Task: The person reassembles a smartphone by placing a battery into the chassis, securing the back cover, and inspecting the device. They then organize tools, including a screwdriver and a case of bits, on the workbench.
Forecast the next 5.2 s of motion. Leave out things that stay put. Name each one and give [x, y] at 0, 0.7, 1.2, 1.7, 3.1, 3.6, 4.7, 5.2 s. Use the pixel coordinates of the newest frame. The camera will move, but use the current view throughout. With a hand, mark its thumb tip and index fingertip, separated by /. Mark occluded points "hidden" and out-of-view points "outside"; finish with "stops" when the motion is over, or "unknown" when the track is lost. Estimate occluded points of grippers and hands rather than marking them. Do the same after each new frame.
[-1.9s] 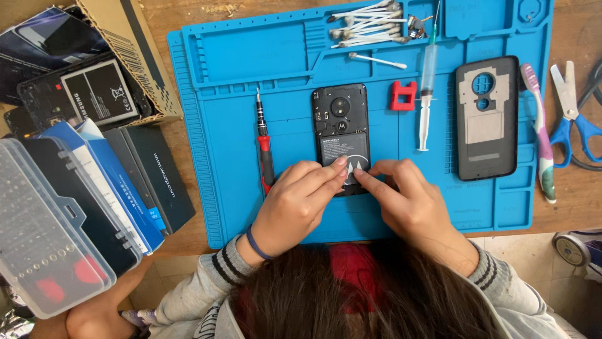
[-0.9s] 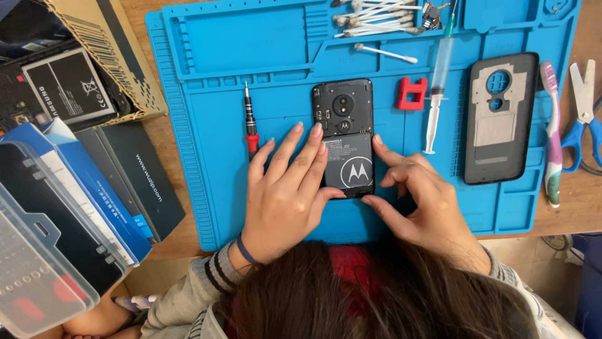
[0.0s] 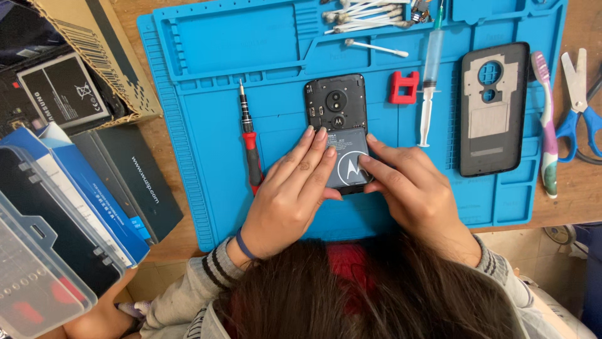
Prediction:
clear plastic syringe: [430, 80] [430, 80] [430, 80] [430, 80] [430, 80] [430, 80] [446, 87] [402, 134]
left hand: [343, 187]/[336, 150] [338, 181]/[338, 149] [340, 176]/[337, 154] [337, 172]/[339, 151] [332, 221]/[345, 192] [329, 208]/[343, 185] [343, 207]/[362, 204] [347, 232]/[352, 232]
right hand: [367, 180]/[364, 159] [361, 178]/[380, 139] [361, 176]/[374, 150] [374, 175]/[363, 163] outside [263, 8]/outside [426, 153]/[434, 138] [485, 125]/[466, 138]

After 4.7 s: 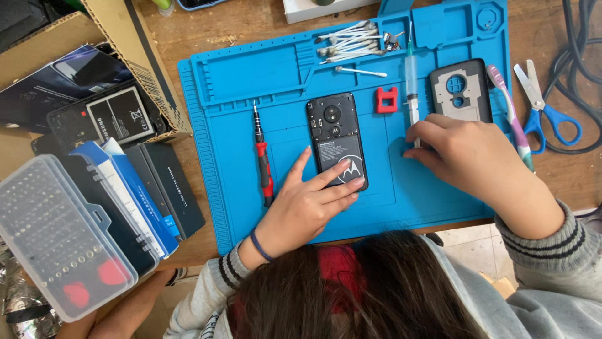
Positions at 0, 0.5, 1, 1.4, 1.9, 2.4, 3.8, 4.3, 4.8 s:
black phone back cover: [461, 94] [461, 94] [461, 94] [461, 94] [470, 112] [465, 105] [468, 109] [433, 159] [337, 150]
clear plastic syringe: [412, 92] [376, 118] [313, 51] stops
left hand: [344, 202]/[360, 197] [348, 220]/[353, 220] [345, 219]/[348, 216] [347, 215]/[349, 208] [365, 222]/[377, 185] [362, 243]/[383, 195] [336, 202]/[341, 169] [339, 195]/[334, 182] [345, 218]/[344, 180]
right hand: [411, 152]/[416, 140] [447, 117]/[435, 130] [414, 62]/[404, 60] [464, 144]/[492, 112] [442, 160]/[492, 129] [444, 152]/[491, 129] [457, 160]/[503, 128] [467, 185]/[487, 199] [351, 211]/[343, 201]

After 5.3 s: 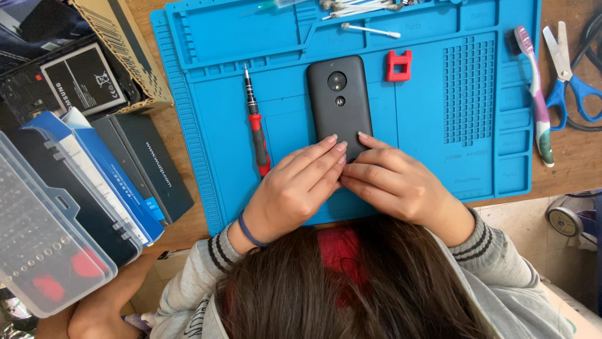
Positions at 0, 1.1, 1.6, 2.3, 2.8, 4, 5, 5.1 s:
black Motorola smartphone: [340, 115] [335, 113] [332, 115] [337, 119] [333, 121] [364, 157] [357, 174] [353, 169]
black phone back cover: [340, 115] [340, 123] [337, 118] [344, 119] [338, 118] [372, 152] [363, 167] [358, 164]
left hand: [344, 175]/[345, 161] [335, 174]/[327, 161] [333, 172]/[318, 158] [337, 174]/[306, 142] [336, 170]/[307, 140] [352, 117]/[360, 128] [350, 142]/[339, 157] [344, 135]/[334, 152]
right hand: [350, 184]/[344, 179] [377, 162]/[390, 147] [372, 152]/[383, 165] [359, 126]/[378, 144] [388, 117]/[373, 136] [399, 117]/[397, 148] [369, 159]/[392, 158] [365, 153]/[388, 161]

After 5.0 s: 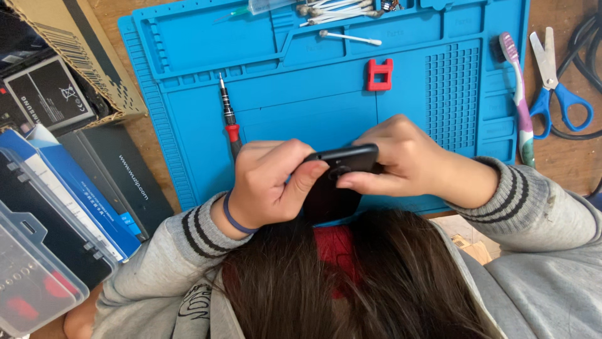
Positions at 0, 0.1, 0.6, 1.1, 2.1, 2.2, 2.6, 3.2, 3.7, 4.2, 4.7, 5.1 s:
black Motorola smartphone: [337, 184] [333, 179] [347, 159] [337, 124] [335, 96] [336, 98] [335, 102] [337, 117] [330, 124] [335, 124] [326, 132] [326, 129]
black phone back cover: [337, 184] [333, 179] [347, 159] [337, 124] [335, 96] [336, 98] [335, 102] [337, 117] [330, 124] [335, 124] [326, 132] [326, 129]
left hand: [321, 161]/[313, 173] [316, 153]/[308, 167] [322, 129]/[320, 151] [315, 114]/[321, 145] [328, 132]/[339, 181] [332, 140]/[337, 187] [322, 136]/[315, 190] [318, 147]/[332, 212] [342, 209]/[356, 232] [355, 259]/[364, 243] [346, 262]/[358, 237] [346, 267]/[355, 244]
right hand: [343, 176]/[368, 173] [339, 168]/[365, 175] [356, 127]/[377, 156] [354, 129]/[371, 175] [369, 135]/[400, 191] [375, 129]/[401, 193] [381, 125]/[393, 202] [393, 131]/[384, 219] [377, 177]/[380, 230] [387, 169]/[395, 216] [355, 181]/[382, 225] [370, 182]/[374, 192]

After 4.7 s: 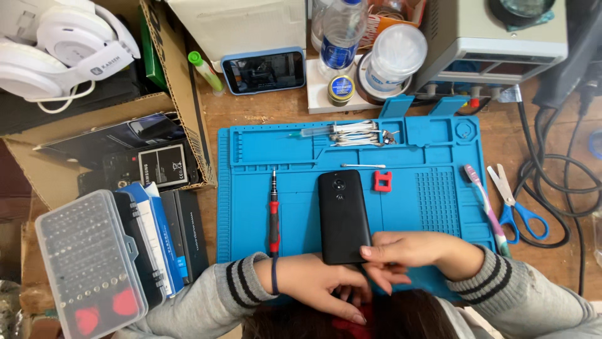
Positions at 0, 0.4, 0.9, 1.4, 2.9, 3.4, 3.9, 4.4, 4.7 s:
white cotton swab: [363, 166] [363, 166] [363, 166] [363, 166] [349, 165] [355, 157] [349, 162] stops
red magnetizer block: [382, 181] [382, 181] [382, 181] [382, 181] [382, 181] [382, 181] [378, 180] [336, 204] [301, 222]
left hand: [356, 316]/[366, 304] [356, 323]/[363, 311] outside/[383, 298] outside/[381, 325] [278, 254]/[274, 262] [278, 253]/[274, 261] [273, 258]/[267, 267] [292, 267]/[258, 224] [291, 275]/[258, 233]
right hand: [365, 250]/[386, 294] [376, 255]/[380, 268] [376, 242]/[389, 252] [371, 249]/[387, 257] [360, 186]/[364, 165] [371, 180]/[376, 164] [383, 197]/[382, 188] [337, 219]/[339, 209] [298, 234]/[307, 227]

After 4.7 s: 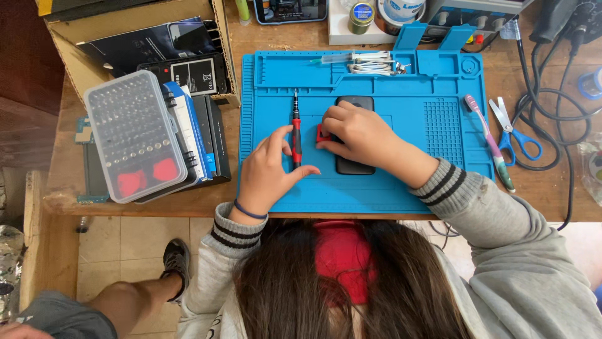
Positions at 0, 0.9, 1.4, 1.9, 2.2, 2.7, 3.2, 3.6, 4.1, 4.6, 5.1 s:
screwdriver bit case with clear lid: [136, 137] [136, 141] [153, 142] [242, 137] [265, 150] [276, 145] [279, 144] [277, 140] stops
red and black screwdriver: [296, 124] [296, 124] [296, 124] [296, 124] [296, 124] [296, 124] [296, 124] [296, 124] [310, 129] [315, 115] [277, 170]
left hand: [316, 169]/[288, 127] [94, 163]/[86, 129] [126, 177]/[78, 135] [243, 182]/[188, 126] [268, 178]/[230, 131] [271, 171]/[242, 132] [281, 176]/[243, 132] [306, 186]/[266, 132] [244, 181]/[229, 178] [280, 202]/[255, 192] [281, 172]/[290, 155]
right hand: [320, 143]/[329, 134] [156, 136]/[184, 149] [171, 142]/[192, 145] [258, 142]/[271, 147] [281, 154]/[282, 160] [295, 144]/[304, 152] [295, 143]/[308, 151] [304, 125]/[313, 151] [314, 155]/[334, 155] [336, 141]/[336, 149] [300, 194]/[301, 188]

